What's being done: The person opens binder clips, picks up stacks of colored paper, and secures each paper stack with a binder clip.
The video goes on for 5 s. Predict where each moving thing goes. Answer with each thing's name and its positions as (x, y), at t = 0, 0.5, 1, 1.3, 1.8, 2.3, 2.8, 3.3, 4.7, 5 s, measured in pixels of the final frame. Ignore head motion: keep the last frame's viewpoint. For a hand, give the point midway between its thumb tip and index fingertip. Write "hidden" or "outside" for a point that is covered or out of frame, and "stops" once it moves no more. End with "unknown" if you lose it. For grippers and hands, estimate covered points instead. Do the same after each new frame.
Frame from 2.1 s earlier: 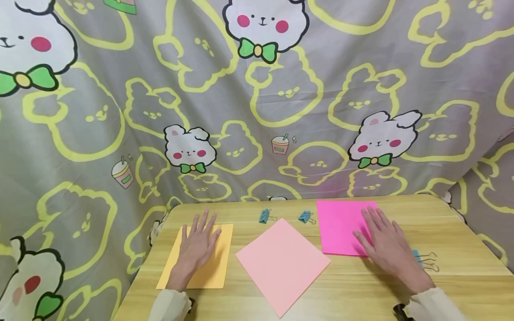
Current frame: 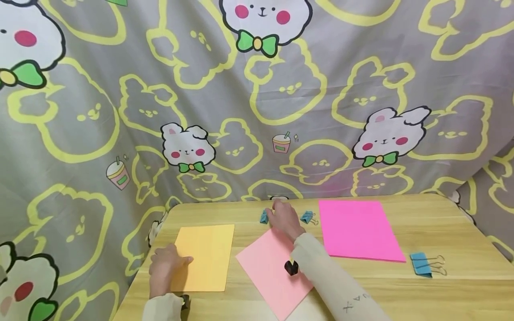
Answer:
yellow-orange paper stack: (198, 258) (198, 258) (197, 258) (198, 257) (196, 255) (197, 256) (199, 256) (194, 241) (197, 216) (197, 216)
small teal binder clip: (265, 217) (265, 217) (264, 218) (272, 216) (291, 215) (304, 213) (307, 217) (307, 213) (310, 213) (312, 214)
left hand: (181, 260) (181, 258) (179, 257) (176, 253) (175, 251) (177, 252) (177, 253) (174, 244) (188, 232) (187, 233)
right hand: (270, 211) (271, 213) (270, 212) (278, 212) (300, 212) (312, 214) (316, 215) (317, 213) (321, 214) (323, 214)

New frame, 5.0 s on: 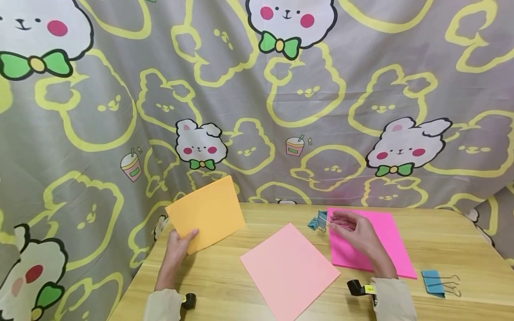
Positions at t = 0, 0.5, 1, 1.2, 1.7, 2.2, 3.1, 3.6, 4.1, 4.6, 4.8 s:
yellow-orange paper stack: (206, 214) (214, 215) (230, 217) (236, 219) (254, 227) (263, 231) (265, 234) stops
small teal binder clip: (323, 219) (324, 219) (318, 222) (316, 223) (314, 226) (310, 229) (304, 231) (300, 232) (300, 233) (301, 230) (302, 229)
left hand: (195, 230) (200, 228) (214, 229) (220, 230) (237, 237) (245, 239) stops
right hand: (333, 220) (334, 218) (329, 222) (327, 223) (325, 227) (319, 228) (312, 229) (309, 230) (309, 231) (311, 226) (311, 224)

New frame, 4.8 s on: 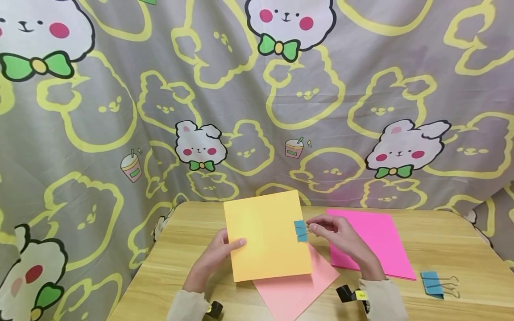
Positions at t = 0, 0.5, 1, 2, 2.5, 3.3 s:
yellow-orange paper stack: (267, 236) (275, 256) (276, 262) (260, 256) (223, 242) (206, 245)
small teal binder clip: (301, 231) (306, 236) (300, 243) (284, 229) (242, 210) (218, 217)
left hand: (247, 240) (241, 245) (250, 248) (242, 233) (205, 229) (186, 241)
right hand: (310, 226) (313, 227) (306, 231) (307, 221) (320, 215) (322, 228)

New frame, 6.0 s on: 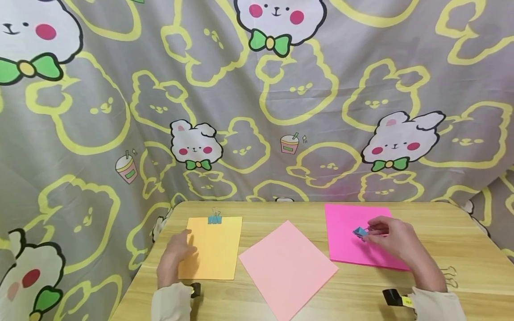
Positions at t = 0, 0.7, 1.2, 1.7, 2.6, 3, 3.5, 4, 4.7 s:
small teal binder clip: (361, 233) (367, 234) (368, 237) (370, 233) (379, 230) (377, 231) stops
left hand: (190, 241) (217, 230) (237, 232) (252, 236) (269, 258) (268, 258) (269, 255) (269, 252) (267, 251)
right hand: (369, 235) (372, 232) (373, 236) (372, 229) (383, 230) stops

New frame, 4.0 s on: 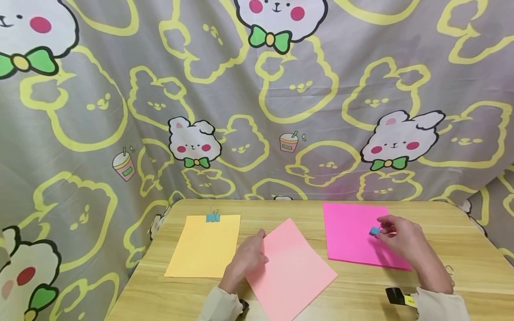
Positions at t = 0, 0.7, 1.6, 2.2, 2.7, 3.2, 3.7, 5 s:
light pink paper stack: (290, 268) (287, 267) (277, 221) (278, 224) (277, 223) (275, 224) (275, 225) (280, 229)
small teal binder clip: (375, 232) (374, 232) (373, 232) (374, 231) (374, 231) (370, 230) (368, 233) (347, 222)
left hand: (267, 251) (265, 249) (260, 227) (263, 226) (260, 227) (257, 225) (258, 226) (262, 229)
right hand: (380, 230) (378, 231) (379, 231) (380, 231) (380, 233) (377, 231) (376, 234) (359, 224)

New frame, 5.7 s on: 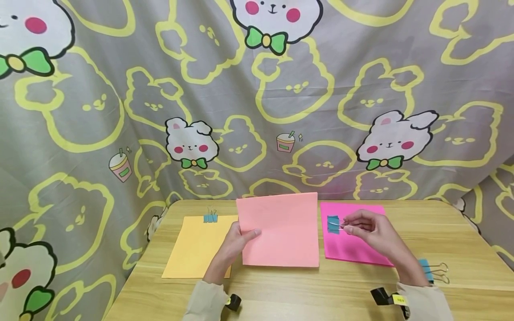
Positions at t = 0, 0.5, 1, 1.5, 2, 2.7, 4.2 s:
light pink paper stack: (279, 231) (280, 231) (281, 231) (283, 233) (283, 232) (284, 232) (288, 267)
small teal binder clip: (333, 224) (326, 227) (322, 228) (319, 230) (318, 230) (319, 227) (301, 231)
left hand: (261, 229) (262, 230) (263, 229) (265, 229) (265, 230) (265, 230) (271, 235)
right hand: (347, 226) (339, 229) (335, 230) (330, 230) (329, 229) (330, 226) (341, 228)

